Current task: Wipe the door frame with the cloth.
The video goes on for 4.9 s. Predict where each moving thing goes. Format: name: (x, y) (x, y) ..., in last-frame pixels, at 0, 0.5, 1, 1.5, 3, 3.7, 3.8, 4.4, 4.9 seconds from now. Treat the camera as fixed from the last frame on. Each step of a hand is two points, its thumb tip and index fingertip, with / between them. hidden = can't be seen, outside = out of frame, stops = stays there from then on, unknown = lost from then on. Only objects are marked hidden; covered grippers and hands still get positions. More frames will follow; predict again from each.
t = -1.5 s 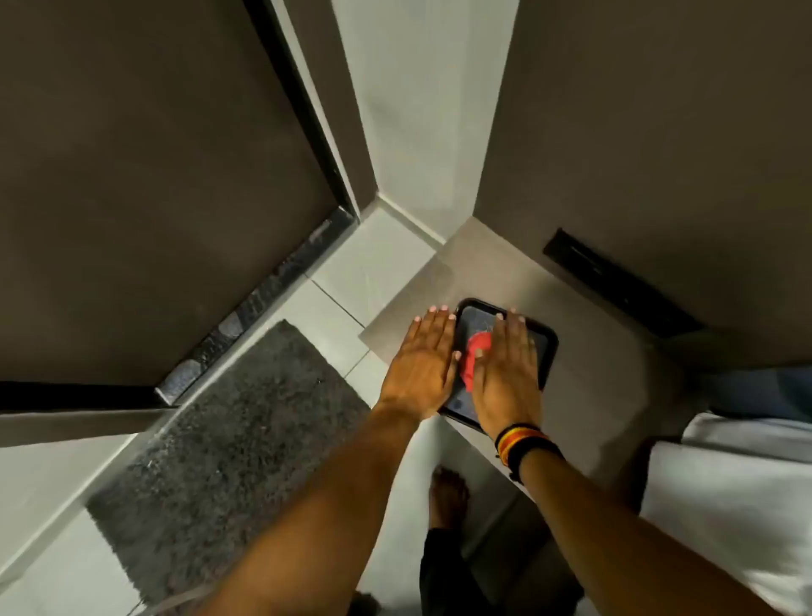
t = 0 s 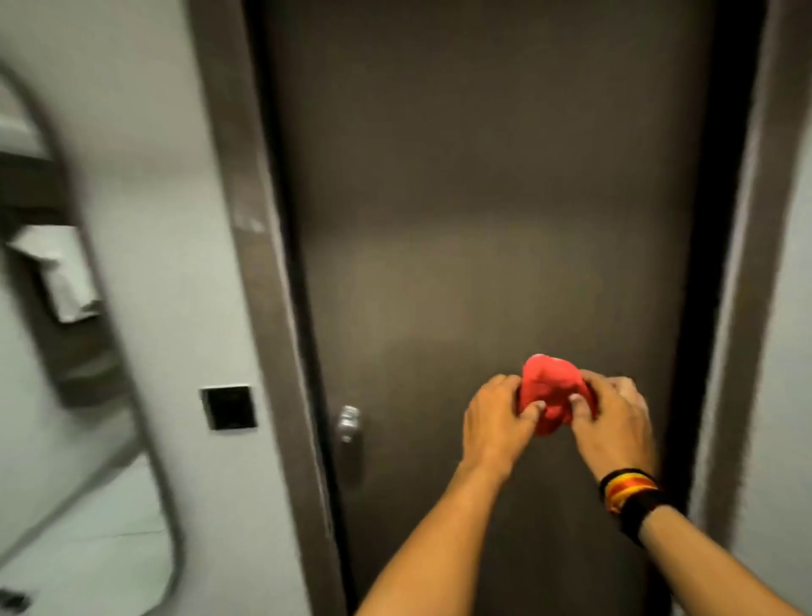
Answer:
red cloth: (553, 391) (256, 374) (257, 399) (272, 363) outside (244, 299) (256, 327) (257, 382) (474, 516)
left hand: (540, 403)/(523, 403) (259, 385)/(250, 384) (260, 410)/(256, 408) (214, 316)/(204, 285) (226, 290)/(227, 264) (242, 293)/(219, 261) (238, 292)/(223, 263) (252, 380)/(253, 365) (456, 488)/(454, 447)
right hand: (578, 400)/(576, 377) (282, 371)/(285, 358) (269, 424)/(269, 385) (224, 420)/(238, 386) outside (245, 332)/(241, 290) (253, 363)/(253, 318) (280, 399)/(310, 342) (484, 518)/(493, 483)

